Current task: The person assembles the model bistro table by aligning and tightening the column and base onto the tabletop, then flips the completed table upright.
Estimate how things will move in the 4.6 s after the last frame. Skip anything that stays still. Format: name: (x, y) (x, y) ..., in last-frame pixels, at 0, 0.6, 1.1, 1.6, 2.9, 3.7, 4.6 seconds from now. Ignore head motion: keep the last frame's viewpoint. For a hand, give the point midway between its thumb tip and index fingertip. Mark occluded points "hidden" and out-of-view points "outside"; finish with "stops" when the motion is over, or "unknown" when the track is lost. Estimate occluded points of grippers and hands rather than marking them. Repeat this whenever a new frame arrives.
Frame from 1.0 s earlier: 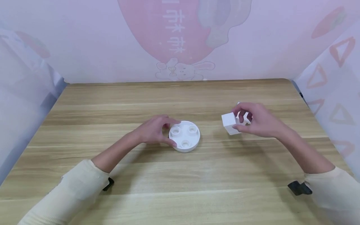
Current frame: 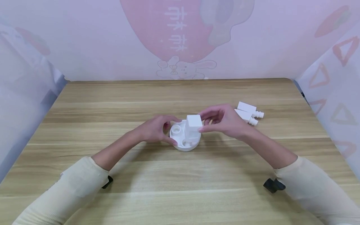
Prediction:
white square leg with threaded tip: (193, 126) (189, 129) (187, 133) (187, 134) (191, 134) (188, 138) (185, 136)
right hand: (193, 124) (188, 126) (185, 131) (186, 133) (189, 134) (187, 141) (181, 137)

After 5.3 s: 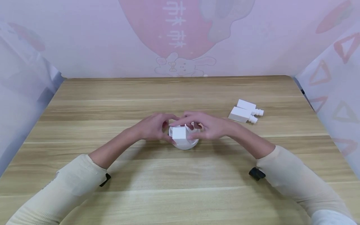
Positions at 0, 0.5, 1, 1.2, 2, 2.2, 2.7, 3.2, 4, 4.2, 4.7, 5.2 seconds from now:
white square leg with threaded tip: (180, 136) (184, 132) (184, 132) (185, 131) (189, 135) (189, 136) (186, 138) stops
right hand: (171, 132) (180, 130) (175, 127) (178, 128) (180, 133) (180, 134) (182, 139) (178, 140) stops

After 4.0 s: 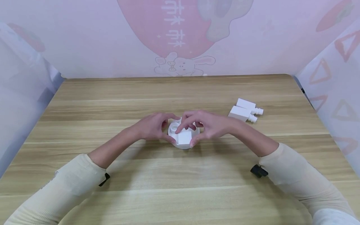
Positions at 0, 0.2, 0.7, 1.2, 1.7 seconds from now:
right hand: (177, 140) (177, 140) (178, 140) (177, 139) (195, 124)

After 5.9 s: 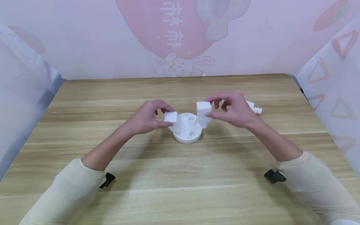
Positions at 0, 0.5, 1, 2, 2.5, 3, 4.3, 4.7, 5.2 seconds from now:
white square leg with threaded tip: (204, 114) (196, 118) (195, 127) (197, 129) (196, 127) (195, 126) (195, 123) (196, 124) (198, 123)
right hand: (200, 109) (192, 115) (192, 125) (190, 128) (188, 125) (189, 127) (189, 123) (188, 120) (195, 122)

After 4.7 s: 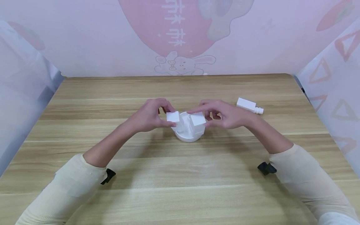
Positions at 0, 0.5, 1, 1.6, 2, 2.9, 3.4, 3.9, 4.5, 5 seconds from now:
right hand: (189, 119) (196, 122) (194, 124) (196, 125) (195, 129) (191, 128) (189, 122) (185, 120) (191, 121) (197, 124)

